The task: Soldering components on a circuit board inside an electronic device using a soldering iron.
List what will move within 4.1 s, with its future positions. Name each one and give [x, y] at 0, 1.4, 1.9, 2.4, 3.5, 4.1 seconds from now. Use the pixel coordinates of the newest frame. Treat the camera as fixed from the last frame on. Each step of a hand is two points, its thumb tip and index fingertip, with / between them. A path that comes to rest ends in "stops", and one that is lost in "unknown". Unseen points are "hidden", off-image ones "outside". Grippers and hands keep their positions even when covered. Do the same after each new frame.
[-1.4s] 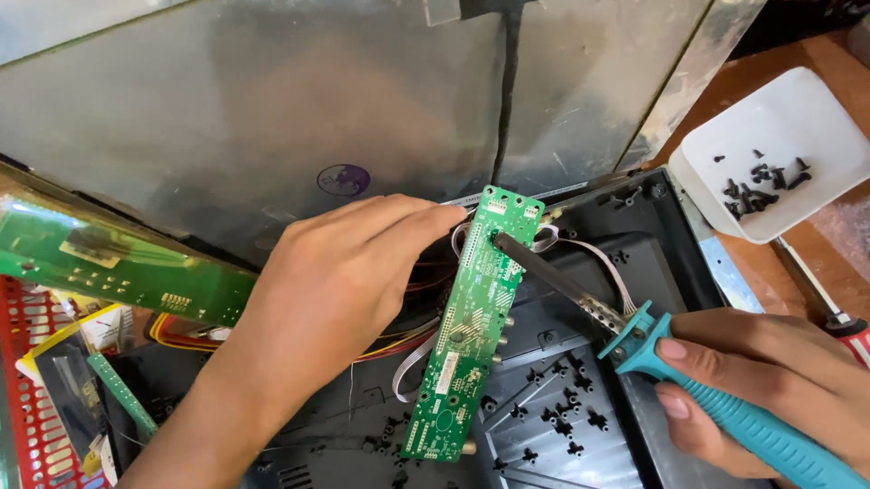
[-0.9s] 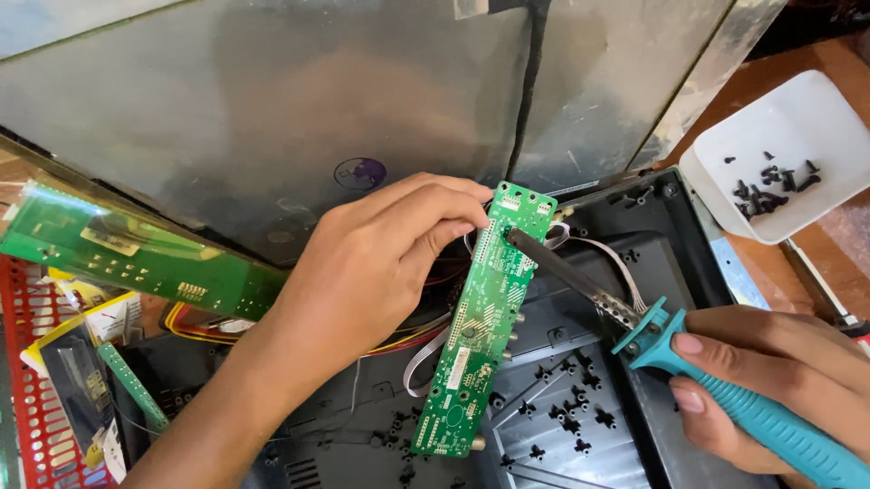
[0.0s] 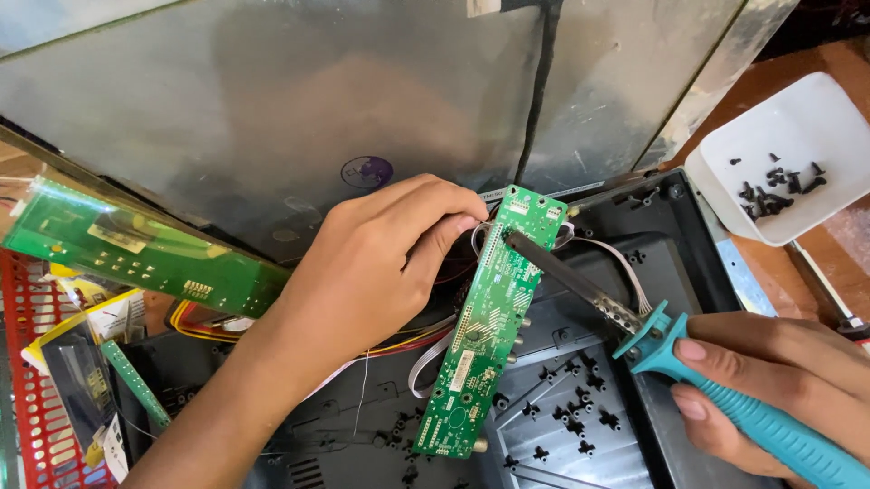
right hand: [693, 401]/[681, 325] [692, 406]/[686, 336] [698, 407]/[687, 337] [694, 407]/[686, 339] [684, 404]/[676, 339] [684, 405]/[674, 342]

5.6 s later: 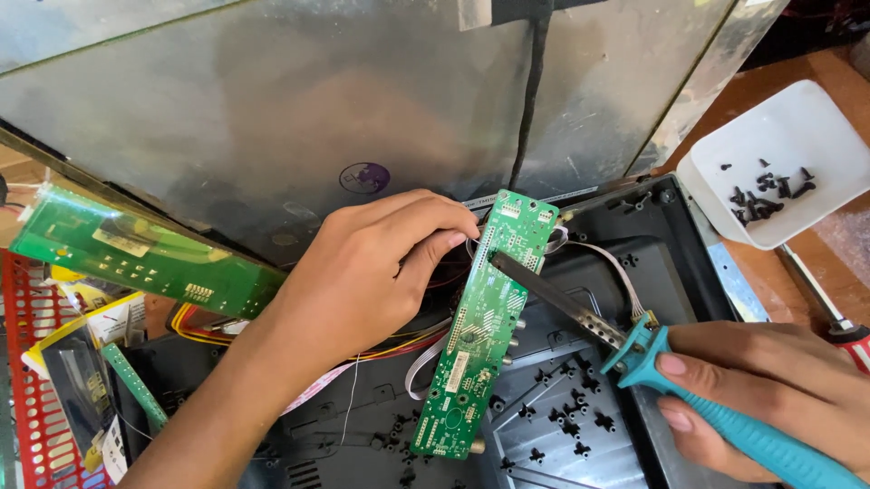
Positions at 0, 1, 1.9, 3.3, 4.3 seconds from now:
right hand: [672, 408]/[663, 354] [673, 411]/[661, 354] [669, 419]/[652, 360] stops

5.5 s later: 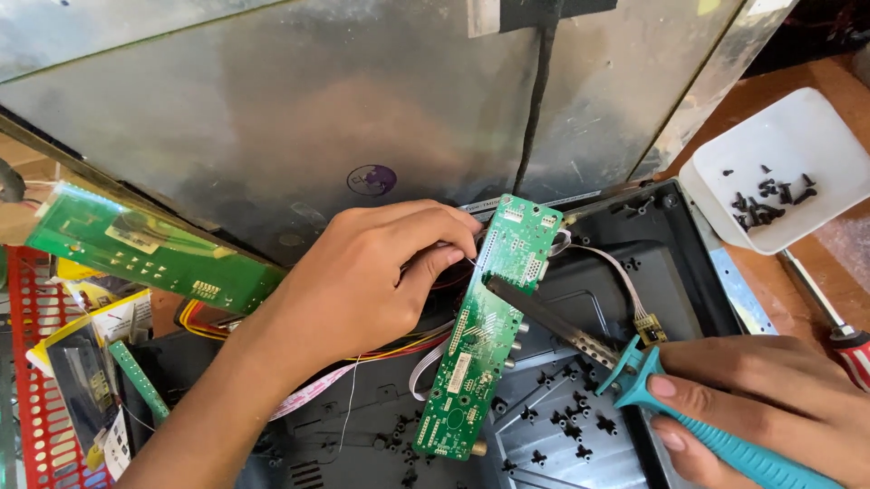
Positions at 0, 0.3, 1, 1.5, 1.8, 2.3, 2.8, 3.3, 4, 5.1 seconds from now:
teal-handled soldering iron: [640, 378] [651, 375] [678, 400] [682, 396] [673, 397] [664, 396] [668, 400] [674, 406] [672, 402] [694, 420]
thin solder wire: [352, 394] [349, 396] [349, 416] [351, 425] [348, 429] [344, 435] [339, 442] [342, 441] [345, 441] hidden
left hand: [449, 249]/[464, 255] [448, 248]/[463, 256] [455, 281]/[475, 291] [442, 277]/[469, 293] [456, 300]/[482, 299] [455, 292]/[480, 293] [456, 301]/[474, 300] [452, 295]/[464, 306] [423, 303]/[471, 295] [504, 321]/[502, 315]
right hand: [666, 422]/[645, 371] [675, 422]/[657, 370] [711, 446]/[687, 394] [717, 442]/[696, 392] [700, 443]/[678, 399] [704, 445]/[678, 396] [706, 451]/[683, 399] [712, 471]/[680, 398] [708, 452]/[673, 388] [740, 472]/[712, 416]

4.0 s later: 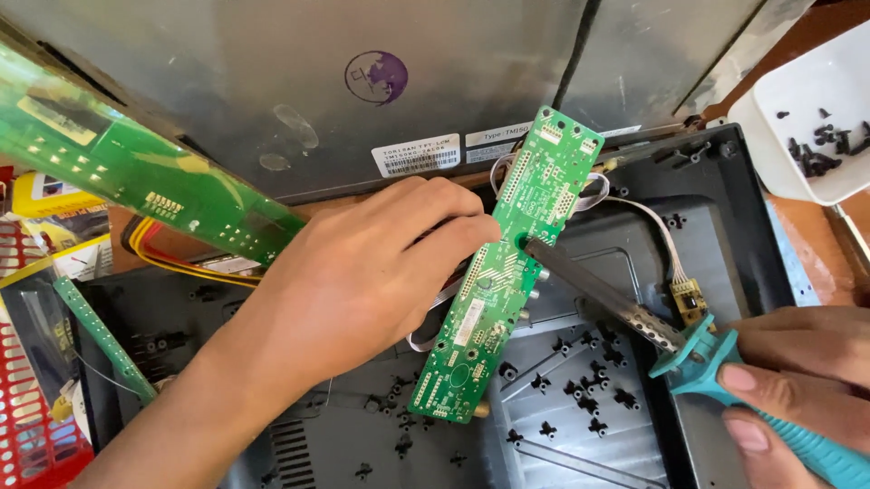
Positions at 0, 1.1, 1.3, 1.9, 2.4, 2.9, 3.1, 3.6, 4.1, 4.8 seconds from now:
teal-handled soldering iron: [703, 361] [723, 383] [716, 384] [714, 383] [712, 388] [712, 388] [712, 390] [706, 399] [723, 399] [709, 397]
left hand: [425, 240]/[482, 229] [521, 260]/[520, 252] [532, 260]/[519, 255] [533, 254]/[534, 254] [529, 246]/[522, 254] [521, 248]/[519, 261] [524, 250]/[518, 256] [522, 249]/[519, 257] [516, 260]/[516, 265] [514, 265]/[517, 257]
right hand: [739, 418]/[709, 345] [771, 440]/[748, 378] [762, 438]/[730, 377] [761, 446]/[716, 374] [749, 448]/[717, 386] [753, 446]/[713, 384] [749, 450]/[717, 390] [745, 456]/[718, 403] [763, 459]/[737, 398] [748, 454]/[714, 393]

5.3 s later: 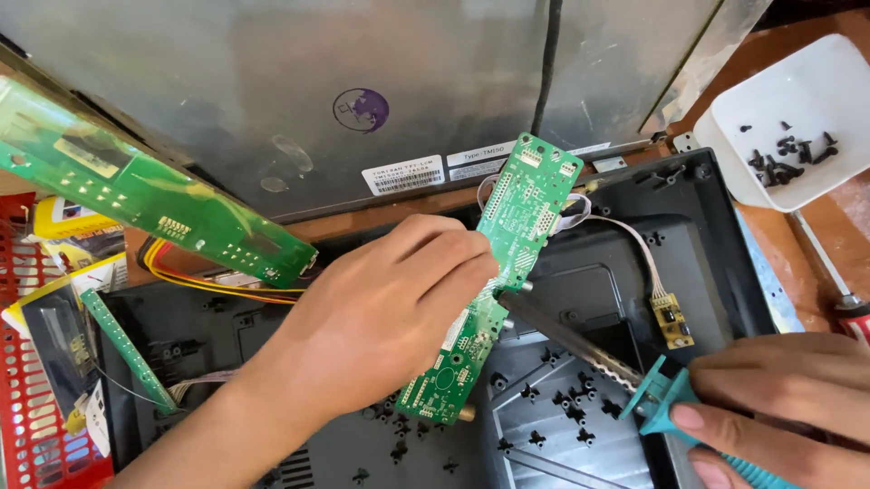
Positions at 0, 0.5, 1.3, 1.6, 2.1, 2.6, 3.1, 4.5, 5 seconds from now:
teal-handled soldering iron: [665, 403] [669, 395] [662, 386] [659, 385] [662, 387] [664, 388] [666, 391] [662, 403] [663, 406]
left hand: [465, 268]/[481, 270] [467, 264]/[473, 257] [454, 263]/[470, 256] [457, 265]/[470, 256] [457, 261]/[470, 255] [454, 263]/[470, 255] [441, 264]/[466, 265] [446, 277]/[457, 279] [454, 281]/[463, 276]
right hand: [701, 461]/[668, 405] [706, 451]/[675, 394] [698, 447]/[667, 386] [694, 442]/[665, 381] [696, 441]/[668, 387] [701, 444]/[670, 387] [702, 450]/[674, 394] [694, 464]/[663, 409] [691, 473]/[664, 413]

